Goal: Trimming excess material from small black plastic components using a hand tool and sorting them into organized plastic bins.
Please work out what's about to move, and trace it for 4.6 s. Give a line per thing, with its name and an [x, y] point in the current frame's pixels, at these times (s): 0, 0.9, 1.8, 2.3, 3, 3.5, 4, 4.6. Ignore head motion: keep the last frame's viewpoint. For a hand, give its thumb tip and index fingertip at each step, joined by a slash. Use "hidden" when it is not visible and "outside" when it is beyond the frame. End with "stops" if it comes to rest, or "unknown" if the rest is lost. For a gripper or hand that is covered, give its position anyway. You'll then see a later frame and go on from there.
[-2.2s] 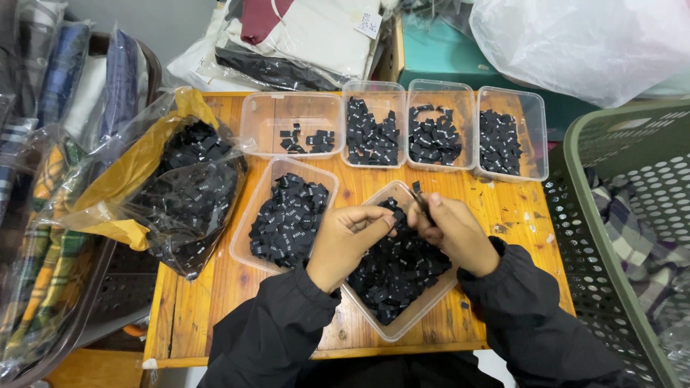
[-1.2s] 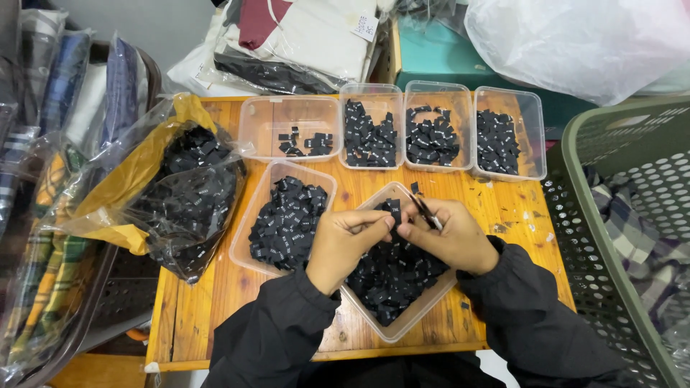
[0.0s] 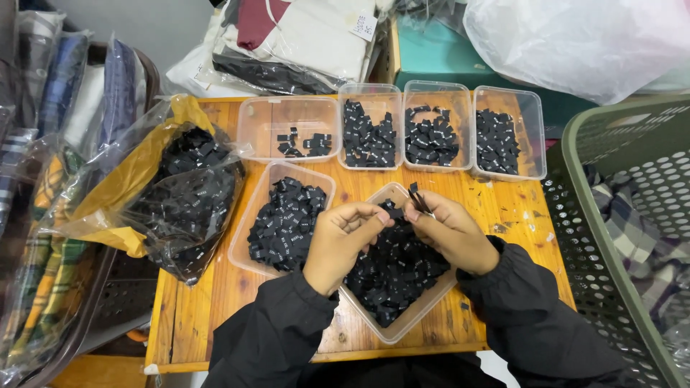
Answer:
thread snips with black blades: [424, 207] [415, 215] [416, 216] [417, 213] [484, 180] [536, 152] [466, 213] [459, 211]
small black label: [395, 214] [395, 205] [399, 210] [399, 208] [449, 177] hidden hidden hidden
small black label: hidden hidden hidden hidden hidden hidden [403, 217] [423, 209]
left hand: [386, 216]/[386, 214] [386, 213]/[387, 204] [391, 218]/[391, 206] [391, 216]/[390, 205] [414, 254]/[394, 252] [402, 255]/[387, 268] [391, 215]/[394, 215] [385, 211]/[396, 214]
right hand: [408, 212]/[404, 217] [421, 206]/[404, 232] [419, 201]/[409, 234] [427, 200]/[412, 231] [461, 180]/[466, 181] [515, 140]/[515, 142] [433, 211]/[426, 198] [436, 210]/[430, 213]

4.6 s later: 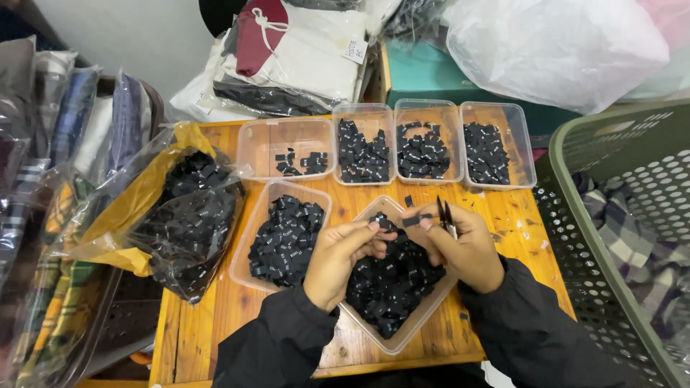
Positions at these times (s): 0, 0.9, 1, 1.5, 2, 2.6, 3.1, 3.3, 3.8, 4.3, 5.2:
thread snips with black blades: [447, 221] [438, 227] [440, 228] [428, 238] [433, 230] [442, 231] [440, 231] [440, 230] [442, 221] [440, 218] [437, 214]
small black label: [413, 220] [396, 223] [397, 223] [391, 239] hidden hidden hidden hidden hidden hidden hidden
left hand: [377, 224]/[387, 226] [383, 234]/[389, 233] [380, 232]/[386, 226] [406, 245]/[400, 228] [380, 230]/[385, 231] [414, 267]/[412, 258] [412, 262]/[413, 262] [411, 250]/[411, 243] [393, 222]/[399, 219] [378, 219]/[387, 214] [401, 221]/[406, 222]
right hand: [426, 221]/[421, 224] [407, 221]/[400, 219] [406, 220]/[400, 219] [393, 240]/[392, 237] [447, 210]/[417, 224] [459, 202]/[427, 227] [453, 195]/[426, 224] [451, 195]/[425, 225] [412, 225]/[408, 216] [412, 222]/[408, 223] [419, 210]/[409, 206]

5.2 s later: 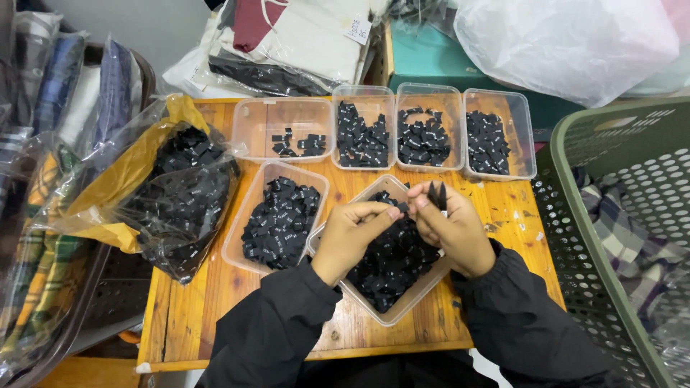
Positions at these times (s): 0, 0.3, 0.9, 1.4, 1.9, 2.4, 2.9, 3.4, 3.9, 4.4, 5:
thread snips with black blades: [438, 200] [422, 220] [419, 229] [419, 229] [420, 224] [420, 230] stops
left hand: [402, 206]/[406, 207] [394, 203]/[395, 195] [412, 210]/[411, 197] [406, 211]/[405, 202] [400, 213]/[399, 206] [416, 215]/[415, 204] [418, 215]/[416, 205] [403, 219]/[400, 210] [404, 219]/[401, 209] stops
right hand: [420, 196]/[409, 192] [426, 194]/[394, 219] [414, 204]/[405, 231] [413, 203]/[410, 234] [430, 198]/[402, 233] [413, 203]/[412, 236] [413, 205]/[413, 238] stops

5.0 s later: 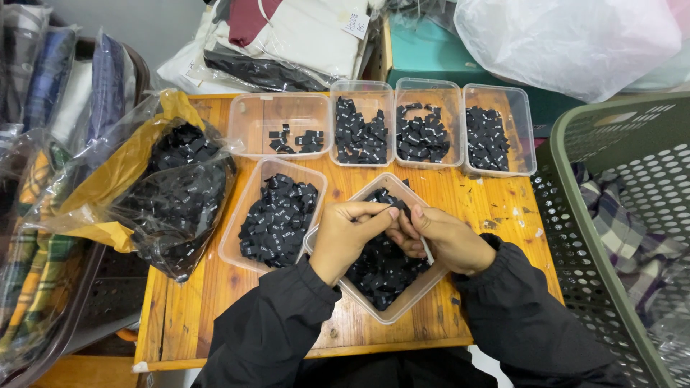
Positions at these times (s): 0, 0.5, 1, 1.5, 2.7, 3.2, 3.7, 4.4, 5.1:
left hand: [403, 210]/[402, 201] [410, 211]/[408, 201] [408, 212]/[406, 202] [400, 215]/[397, 208] [395, 219]/[392, 213] [397, 222]/[392, 220] stops
right hand: [413, 205]/[416, 238] [413, 201]/[419, 236] [412, 202]/[418, 237] [429, 192]/[413, 227] [413, 202]/[410, 228] [403, 207]/[405, 245] stops

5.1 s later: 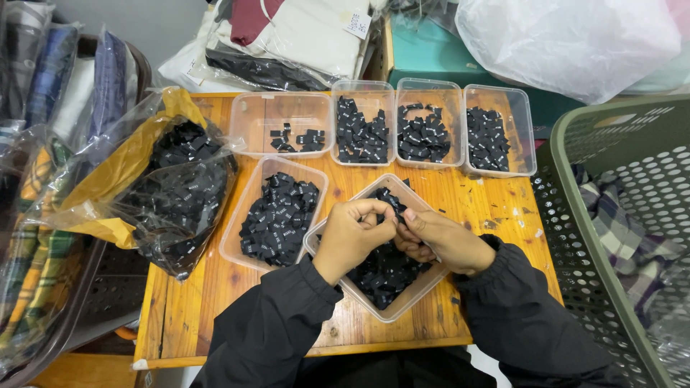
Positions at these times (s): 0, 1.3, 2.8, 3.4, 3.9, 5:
thread snips with black blades: [415, 231] [422, 232] [376, 185] [355, 221] [387, 232] [394, 253]
small black label: [398, 218] [403, 217] hidden hidden [346, 245] [368, 238]
left hand: [398, 223]/[395, 219] [400, 221]/[399, 218] [347, 258]/[369, 255] [257, 250]/[341, 246] [296, 232]/[362, 222] [367, 242]/[370, 238]
right hand: [403, 207]/[414, 239] [410, 202]/[414, 237] [343, 199]/[346, 201] [320, 237]/[318, 236] [360, 248]/[359, 247] [388, 236]/[377, 265]

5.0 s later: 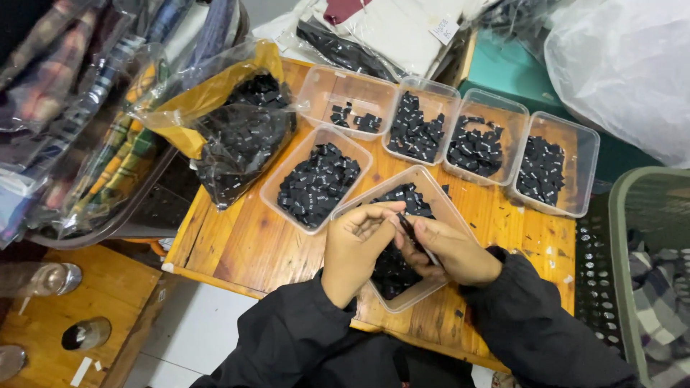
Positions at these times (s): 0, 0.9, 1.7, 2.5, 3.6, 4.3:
thread snips with black blades: [416, 238] [421, 239] [421, 239] [423, 212] [428, 215] [422, 232]
left hand: [395, 218]/[399, 216] [400, 218]/[402, 213] [400, 219]/[402, 214] [400, 215]/[405, 209] [403, 219]/[405, 216] [402, 225]/[403, 233]
right hand: [416, 220]/[397, 246] [414, 217]/[411, 245] [413, 216]/[417, 242] [422, 207]/[412, 229] [413, 227]/[403, 228] [420, 209]/[409, 245]

